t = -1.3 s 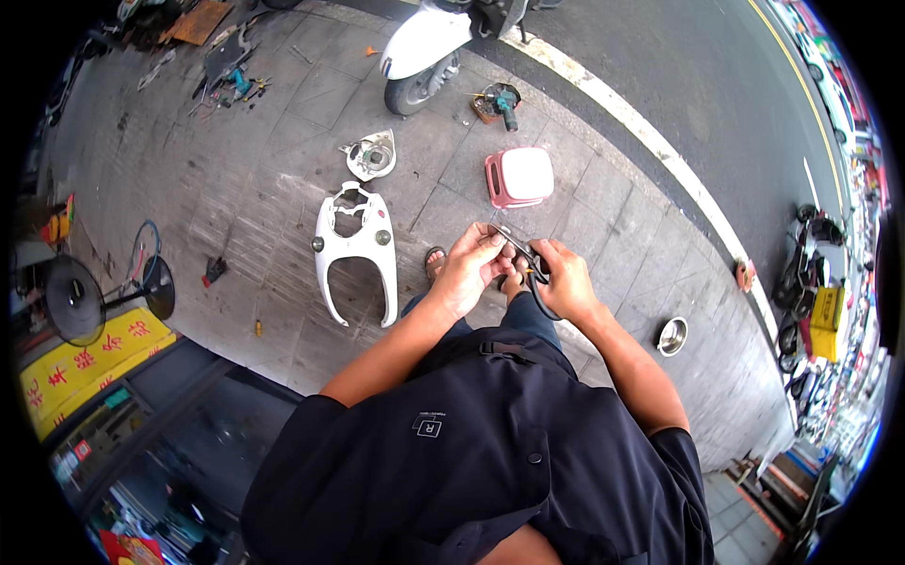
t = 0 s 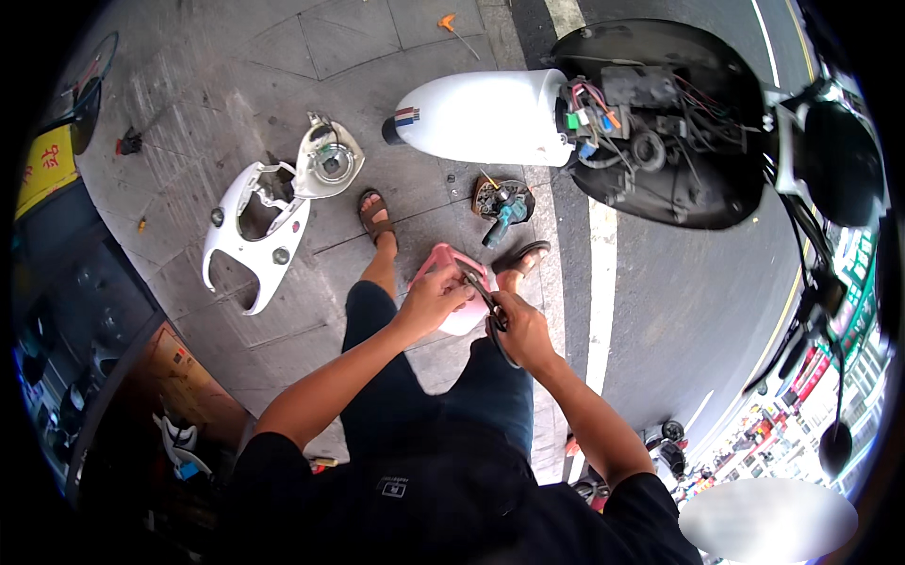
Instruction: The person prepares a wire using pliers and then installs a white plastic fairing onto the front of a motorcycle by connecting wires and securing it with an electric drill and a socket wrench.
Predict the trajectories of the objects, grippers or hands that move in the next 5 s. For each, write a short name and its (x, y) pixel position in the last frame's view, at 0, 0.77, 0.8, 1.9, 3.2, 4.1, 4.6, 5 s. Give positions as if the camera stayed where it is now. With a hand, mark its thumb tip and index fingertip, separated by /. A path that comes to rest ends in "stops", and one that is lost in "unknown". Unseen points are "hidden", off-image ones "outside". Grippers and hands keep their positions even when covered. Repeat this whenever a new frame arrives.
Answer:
black-handled scissors: (489, 302) (494, 209) (495, 213) (503, 239) (485, 241) (482, 245) (485, 240) (486, 236)
small thin metal washer piece: (465, 274) (473, 192) (475, 195) (487, 230) (467, 227) (462, 236) (466, 225) (468, 224)
left hand: (471, 290)/(468, 286) (473, 207)/(469, 200) (474, 204)/(470, 196) (490, 238)/(481, 245) (469, 233)/(466, 242) (463, 239)/(456, 251) (466, 229)/(467, 228) (470, 231)/(468, 232)
right hand: (491, 321)/(494, 300) (495, 222)/(494, 207) (497, 220)/(496, 205) (502, 243)/(502, 225) (485, 247)/(485, 229) (482, 249)/(482, 236) (485, 243)/(486, 230) (486, 242)/(486, 225)

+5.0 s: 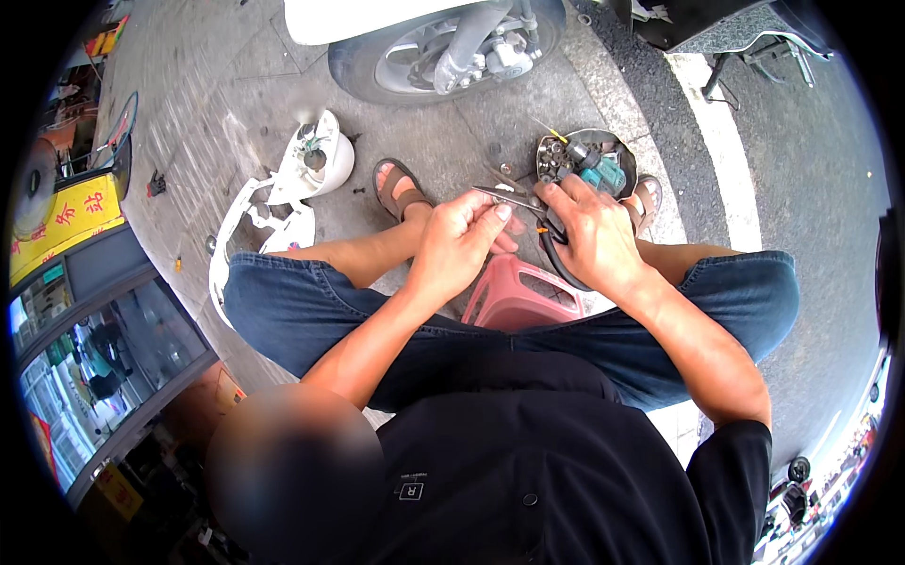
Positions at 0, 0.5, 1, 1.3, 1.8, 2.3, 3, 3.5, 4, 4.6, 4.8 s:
black-handled scissors: (549, 218) (548, 226) (553, 236) (553, 225) (550, 219) (558, 232) (555, 226) (564, 230) (562, 208) (554, 219) (553, 218)
small thin metal washer piece: (503, 194) (500, 202) (504, 206) (507, 202) (508, 209) (505, 213) (510, 212) (501, 204) (496, 190) stops
left hand: (506, 206)/(511, 214) (506, 215)/(505, 236) (504, 216)/(506, 238) (507, 212)/(514, 226) (515, 217)/(520, 242) (507, 218)/(507, 246) (516, 223)/(513, 233) (497, 206)/(496, 221) (497, 200)/(498, 217) (500, 201)/(510, 200) (499, 203)/(510, 204)
right hand: (553, 230)/(543, 190) (550, 235)/(545, 206) (558, 241)/(549, 215) (560, 237)/(550, 205) (563, 233)/(545, 200) (559, 239)/(551, 211) (561, 234)/(542, 198) (567, 242)/(557, 215) (568, 223)/(554, 185) (558, 230)/(550, 197) (559, 230)/(548, 194)

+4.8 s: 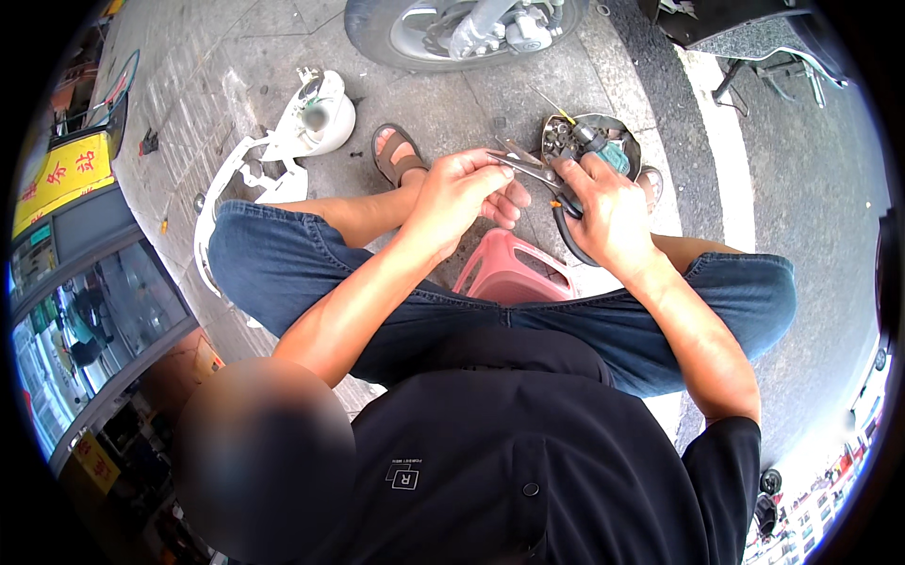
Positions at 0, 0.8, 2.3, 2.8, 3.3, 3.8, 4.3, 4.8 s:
black-handled scissors: (560, 191) (561, 195) (563, 189) (565, 193) (581, 190) (574, 189) (636, 177) (678, 178)
small thin metal washer piece: (509, 160) (511, 173) (520, 173) (518, 176) (527, 177) (533, 160) (632, 57) outside
left hand: (508, 169)/(518, 172) (511, 176)/(518, 186) (522, 178)/(527, 178) (519, 179)/(522, 179) (523, 178)/(532, 180) (533, 158)/(537, 169) (634, 56)/(635, 60) outside
right hand: (565, 204)/(558, 166) (561, 206)/(558, 177) (566, 203)/(556, 164) (573, 206)/(561, 175) (583, 201)/(582, 177) (589, 211)/(602, 186) (641, 192)/(654, 174) (710, 138)/(712, 128)

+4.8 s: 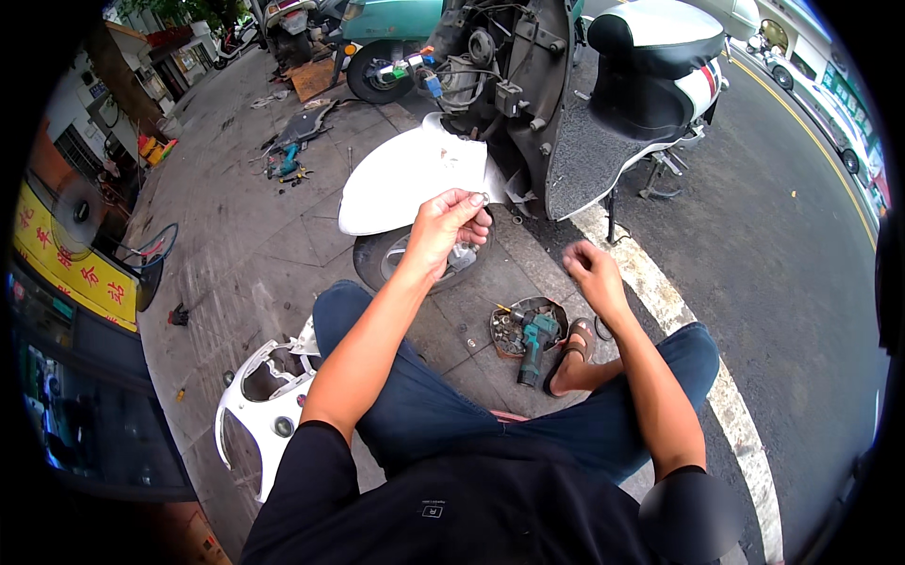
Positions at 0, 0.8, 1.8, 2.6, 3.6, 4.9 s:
small thin metal washer piece: (481, 199) (474, 146) (469, 146) (468, 148) stops
left hand: (479, 197)/(484, 204) (454, 148)/(449, 131) (463, 141)/(454, 136) (460, 142)/(455, 139) (458, 157)/(453, 141) (459, 163)/(451, 147)
right hand: (567, 263)/(570, 256) (481, 142)/(486, 138) (476, 140)/(477, 134) (477, 146)/(473, 135) (475, 150)/(468, 141) (476, 156)/(473, 142)

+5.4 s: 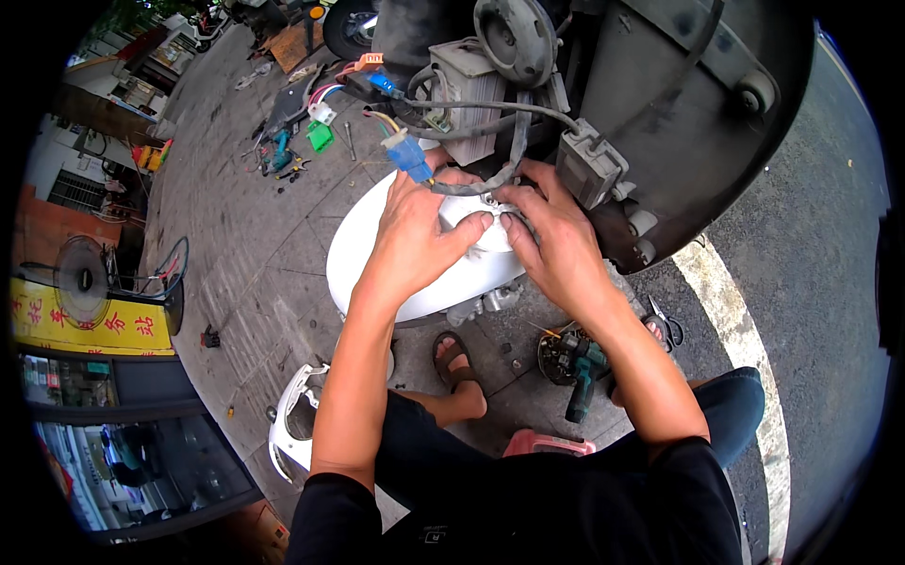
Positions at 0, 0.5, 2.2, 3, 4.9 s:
small silver bolt: (506, 347) (506, 347) (512, 350) (554, 365) (497, 189)
left hand: (483, 224)/(467, 185) (482, 221)/(465, 182) (485, 210)/(481, 185) (470, 191)/(471, 165) (494, 208)/(489, 183)
right hand: (510, 225)/(503, 199) (517, 220)/(503, 195) (511, 352)/(506, 349) (556, 381)/(554, 354) (513, 197)/(510, 180)

